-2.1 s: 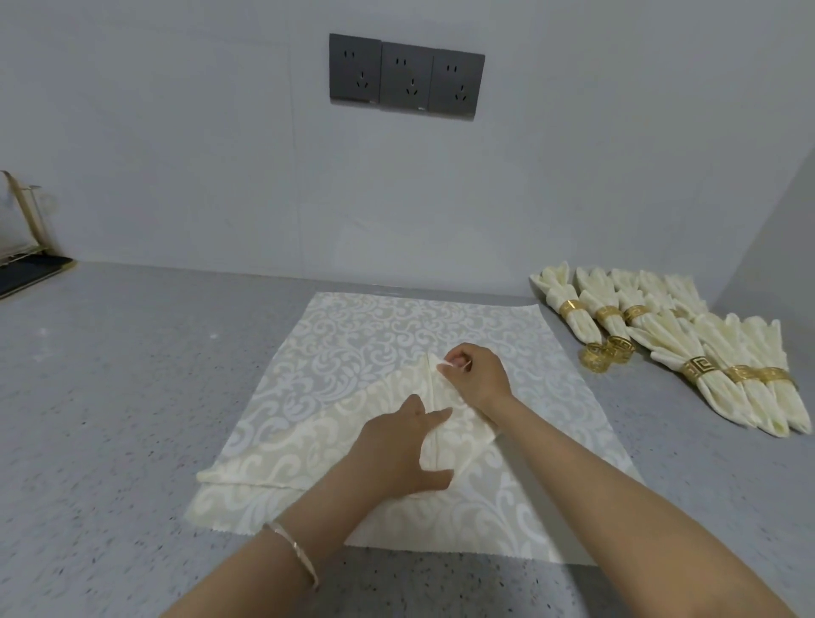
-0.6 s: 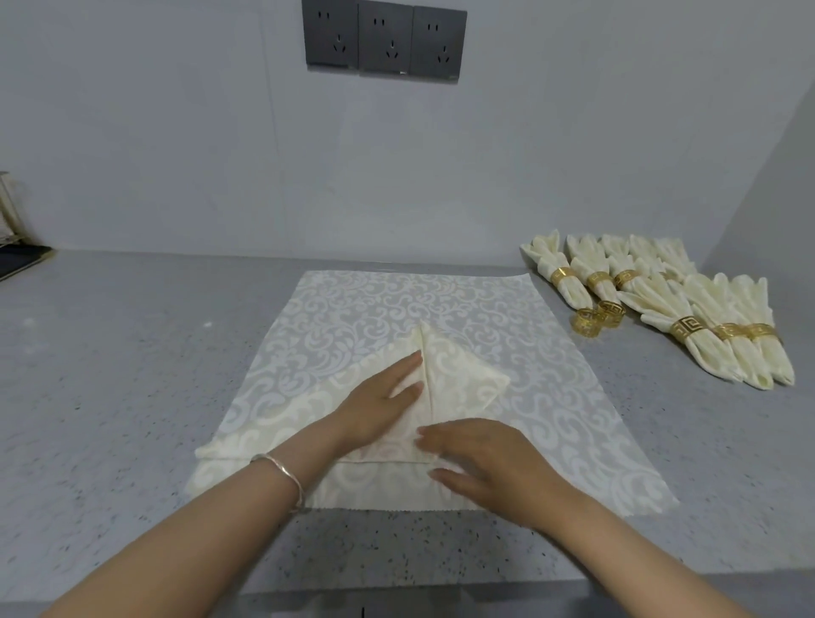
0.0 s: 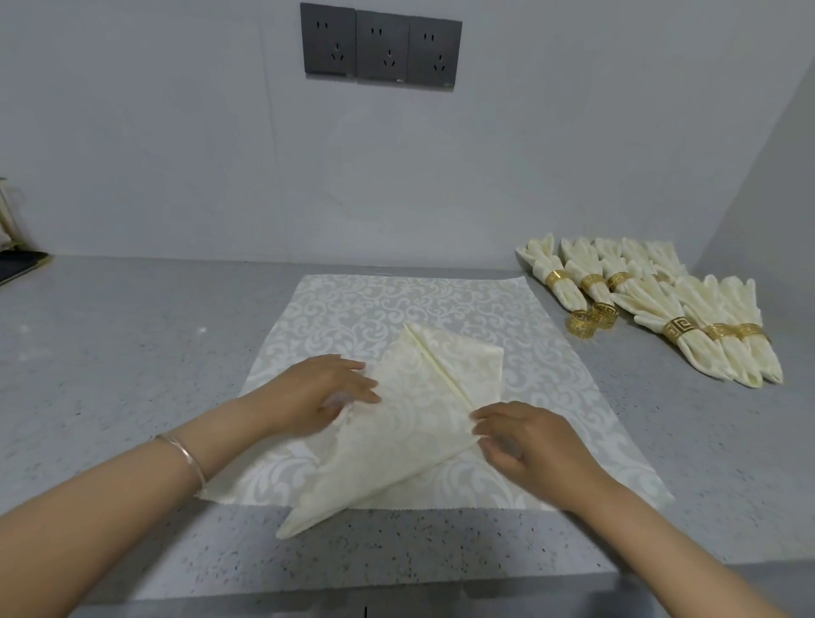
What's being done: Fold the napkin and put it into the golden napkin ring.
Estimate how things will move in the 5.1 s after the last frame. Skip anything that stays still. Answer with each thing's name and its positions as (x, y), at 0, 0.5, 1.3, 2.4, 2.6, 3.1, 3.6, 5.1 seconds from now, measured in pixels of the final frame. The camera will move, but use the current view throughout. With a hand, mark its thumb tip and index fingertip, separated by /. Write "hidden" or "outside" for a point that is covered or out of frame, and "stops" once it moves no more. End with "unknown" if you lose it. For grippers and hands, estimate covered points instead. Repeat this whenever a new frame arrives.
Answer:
cream patterned napkin: (407, 414) (424, 379) (446, 396) (448, 397) (448, 399) (452, 393) (445, 383) (481, 406)
left hand: (344, 400)/(381, 394) (371, 395)/(367, 399) (403, 348)/(395, 354) (444, 403)/(419, 360) (442, 396)/(425, 363) (444, 411)/(436, 369) (433, 404)/(444, 368) (450, 402)/(430, 393)
right hand: (480, 446)/(473, 440) (453, 421)/(463, 430) (491, 362)/(492, 354) (455, 358)/(441, 336) (448, 371)/(434, 351) (464, 363)/(453, 338) (493, 387)/(484, 388) (470, 363)/(477, 349)

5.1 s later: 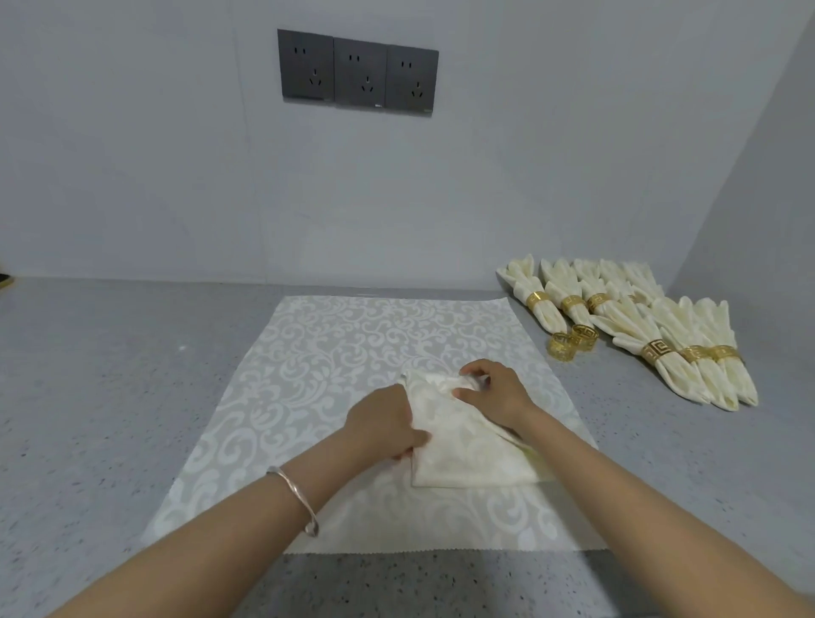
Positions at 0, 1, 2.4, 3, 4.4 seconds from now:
cream patterned napkin: (461, 436) (462, 440) (457, 432) (458, 418) (459, 404)
left hand: (428, 433)/(407, 424) (439, 411)/(449, 384) (422, 480)/(428, 456) (437, 397)/(425, 411) (447, 447)/(461, 377)
right hand: (450, 390)/(458, 374) (526, 462)/(505, 443) (492, 483)/(512, 473) (491, 442)/(477, 413) (453, 416)/(450, 422)

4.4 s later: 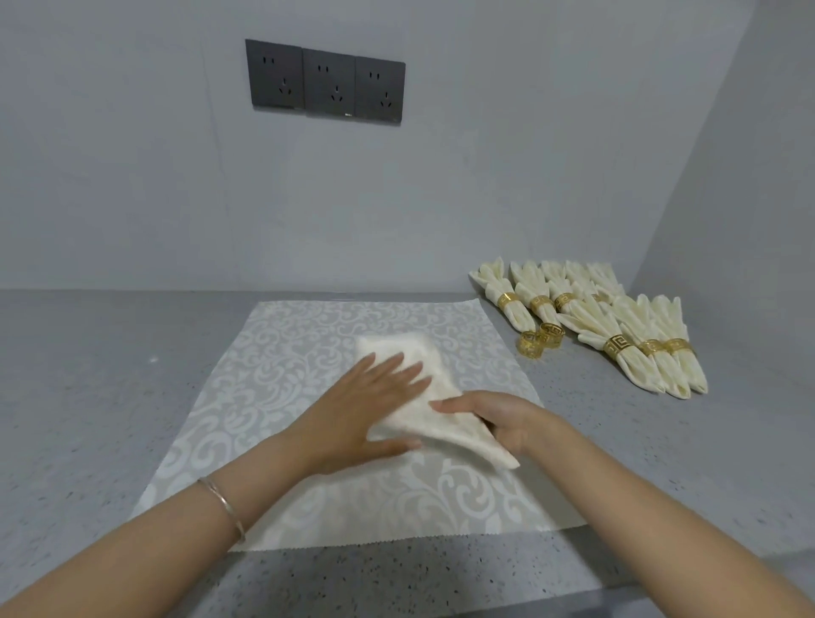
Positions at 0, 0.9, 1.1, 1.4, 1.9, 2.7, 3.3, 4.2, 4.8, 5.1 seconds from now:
cream patterned napkin: (430, 401) (416, 440) (417, 436) (420, 430) (430, 424) (444, 408) (474, 356) (464, 344) (443, 394) (453, 393)
golden napkin ring: (530, 344) (530, 344) (530, 344) (530, 344) (530, 344) (530, 344) (530, 344) (519, 347) (460, 392) (455, 393)
left hand: (418, 442)/(431, 375) (424, 482)/(433, 419) (400, 466)/(421, 429) (398, 420)/(384, 421) (414, 396)/(399, 384) (449, 414)/(458, 401) (469, 351)/(465, 346) (458, 339)/(452, 337) (446, 417)/(461, 373) (459, 410)/(461, 383)
right hand: (425, 414)/(424, 420) (446, 483)/(435, 457) (448, 481)/(433, 457) (454, 448)/(443, 439) (453, 435)/(460, 430) (476, 402)/(468, 409) (533, 346)/(550, 341) (516, 338)/(517, 338) (490, 386)/(487, 383) (500, 390)/(499, 389)

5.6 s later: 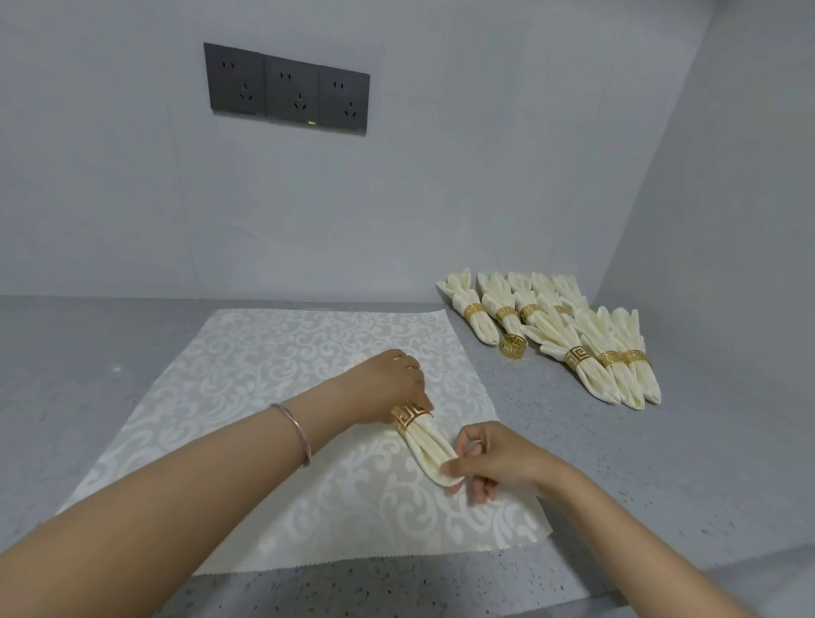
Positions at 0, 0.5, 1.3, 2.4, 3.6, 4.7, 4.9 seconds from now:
cream patterned napkin: (414, 424) (406, 418) (499, 372) (549, 347) stops
cream patterned napkin: (322, 418) (322, 418) (322, 418) (322, 418) (331, 407) (342, 430) (348, 430)
golden napkin ring: (409, 415) (413, 407) (498, 379) (552, 355) stops
left hand: (402, 410)/(441, 392) (361, 388)/(353, 385) (475, 344)/(471, 346) (527, 358)/(517, 337) (263, 544)/(306, 495) (232, 363)/(223, 365) (243, 348)/(240, 346)
right hand: (438, 470)/(456, 462) (385, 400)/(410, 372) (497, 355)/(499, 354) (542, 358)/(561, 349) (413, 521)/(382, 496) (425, 372)/(439, 379) (422, 367)/(430, 369)

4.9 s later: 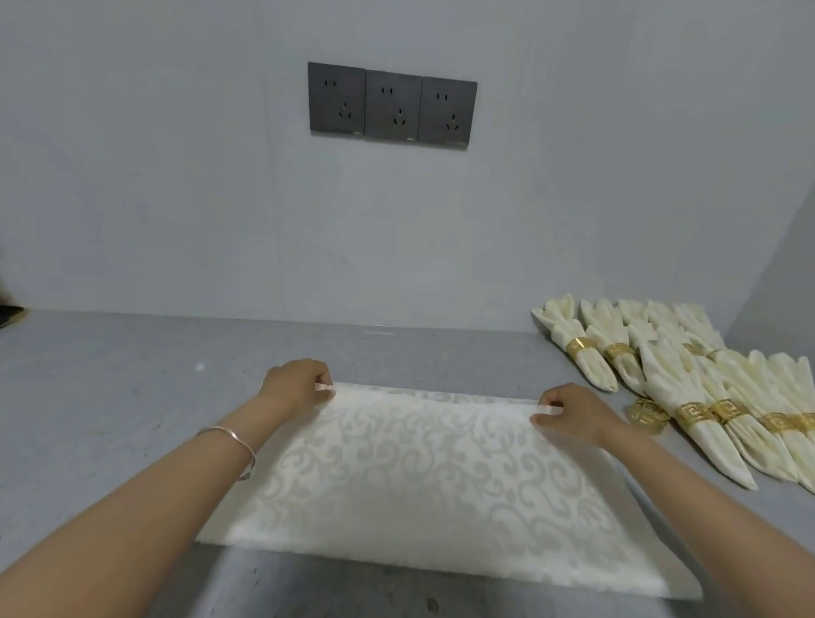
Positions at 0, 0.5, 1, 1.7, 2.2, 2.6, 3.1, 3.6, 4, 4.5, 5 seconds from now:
cream patterned napkin: (433, 474) (434, 470) (424, 457) (424, 456) (416, 466) (416, 466) (419, 467) (416, 478) (432, 480) stops
left hand: (332, 383)/(328, 379) (332, 376)/(331, 378) (393, 460)/(387, 423) (334, 460)/(306, 420) (301, 453)/(273, 416) (300, 453)/(272, 414) (296, 446)/(250, 406) (282, 462)/(287, 425) (313, 503)/(310, 453) (346, 478)/(338, 439) (364, 464)/(351, 424)
right hand: (530, 418)/(542, 423) (523, 404)/(529, 401) (421, 451)/(422, 414) (525, 480)/(532, 443) (483, 433)/(497, 400) (366, 402)/(394, 377) (295, 395)/(300, 393) (377, 464)/(363, 458) (423, 515)/(397, 498) (407, 530)/(394, 511) (381, 448)/(370, 421)

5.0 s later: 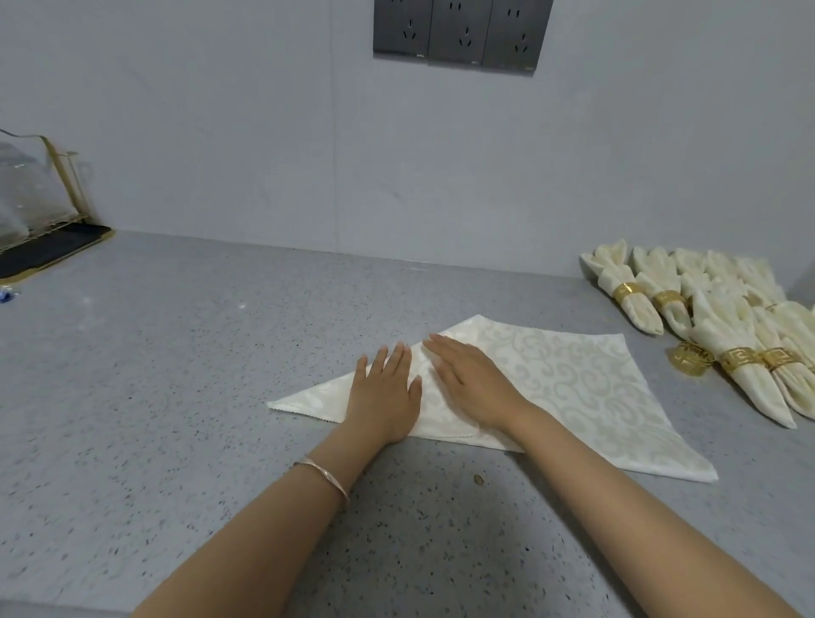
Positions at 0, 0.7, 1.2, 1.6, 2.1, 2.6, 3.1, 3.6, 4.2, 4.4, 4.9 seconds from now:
cream patterned napkin: (481, 385) (479, 387) (479, 388) (482, 387) (483, 389) (483, 388) (481, 387) (488, 393) (485, 389) (487, 387) (465, 374)
left hand: (417, 374)/(405, 341) (416, 373)/(405, 338) (477, 386)/(457, 348) (485, 388)/(459, 348) (488, 386)/(482, 354) (498, 405)/(487, 362) (511, 406)/(486, 360) (512, 403)/(489, 359) (514, 437)/(497, 432) (518, 441)/(495, 431) (500, 407)/(485, 421)
right hand: (434, 359)/(423, 338) (463, 332)/(468, 314) (580, 361)/(644, 353) (617, 337)/(618, 352) (536, 442)/(516, 430) (530, 407)/(510, 392) (544, 395)/(541, 363) (635, 460)/(611, 410) (636, 444)/(616, 428) (638, 364)/(638, 362) (494, 324)/(498, 324)

